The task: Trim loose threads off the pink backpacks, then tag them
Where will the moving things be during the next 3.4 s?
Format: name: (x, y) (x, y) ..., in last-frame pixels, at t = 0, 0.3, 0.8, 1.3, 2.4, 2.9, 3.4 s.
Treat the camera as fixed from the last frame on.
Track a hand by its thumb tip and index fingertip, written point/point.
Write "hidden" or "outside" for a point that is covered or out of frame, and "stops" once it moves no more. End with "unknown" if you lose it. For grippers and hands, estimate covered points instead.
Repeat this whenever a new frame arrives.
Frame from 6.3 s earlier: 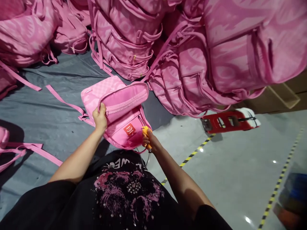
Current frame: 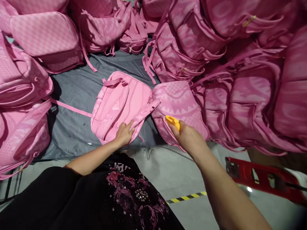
yellow air gun tool: (173, 123) (146, 154) (124, 142) (134, 144) (118, 154) (122, 156) (124, 161)
pink shark-print backpack: (122, 107) (122, 110) (120, 107) (121, 106) (117, 103) (124, 105) (116, 107)
left hand: (135, 129)/(133, 122) (102, 116)/(103, 116) (102, 115)/(106, 118) (101, 112)/(112, 118) (106, 119)/(108, 117) (127, 126)/(131, 114) (115, 158)/(118, 152)
right hand: (167, 128)/(174, 128) (143, 156)/(147, 159) (122, 145)/(126, 144) (131, 145)/(135, 147) (116, 159)/(120, 160) (117, 160)/(123, 160) (121, 164)/(126, 164)

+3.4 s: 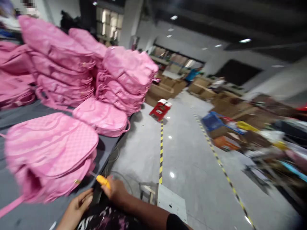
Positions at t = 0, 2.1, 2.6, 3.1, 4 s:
yellow air gun tool: (103, 182) hidden hidden (91, 153) (104, 147)
pink shark-print backpack: (52, 153) (48, 143) (44, 154) (51, 151) (45, 151)
left hand: (90, 189)/(92, 183) (54, 146)/(58, 143) (45, 141)/(46, 145) (56, 135)/(57, 141) (51, 134)/(52, 140)

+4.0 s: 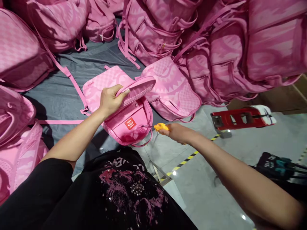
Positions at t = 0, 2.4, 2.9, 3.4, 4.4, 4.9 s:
yellow air gun tool: (161, 128) hidden hidden (151, 112) (125, 111) (140, 85)
pink shark-print backpack: (119, 105) hidden hidden (188, 76) stops
pink shark-print backpack: hidden outside outside (114, 112) (119, 115) (118, 117)
left hand: (128, 89)/(124, 95) outside (59, 85)/(20, 20) (127, 131)/(113, 115) (88, 133)/(100, 132) (116, 129)/(107, 121)

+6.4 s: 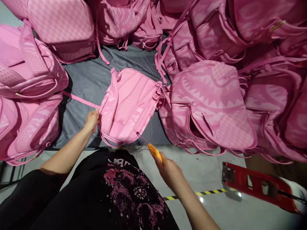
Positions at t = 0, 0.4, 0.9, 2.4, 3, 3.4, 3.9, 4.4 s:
yellow air gun tool: (154, 152) (139, 148) (141, 142) (127, 155) (135, 156) (136, 158) hidden hidden
pink shark-print backpack: (129, 107) (129, 105) (132, 103) (130, 102) (118, 101) (103, 94) (133, 118) (120, 101)
left hand: (99, 109)/(103, 111) (106, 112)/(111, 114) (105, 106)/(118, 112) (124, 131)/(136, 122) (127, 148)/(129, 146) (111, 117)/(119, 110) (137, 139)/(146, 139) (121, 101)/(122, 100)
right hand: (155, 155)/(155, 156) (137, 150)/(139, 151) (138, 145)/(142, 144) (128, 160)/(127, 160) (132, 160)/(132, 155) (135, 163)/(132, 160) (134, 121)/(129, 126) unknown

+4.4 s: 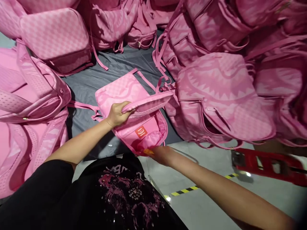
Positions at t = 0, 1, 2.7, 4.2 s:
yellow air gun tool: hidden (148, 141) (155, 140) (169, 123)
pink shark-print backpack: (132, 112) (133, 117) (130, 113) (144, 123)
left hand: (134, 112)/(134, 110) (133, 110)/(131, 111) (134, 104)/(132, 105) (135, 105)/(126, 105)

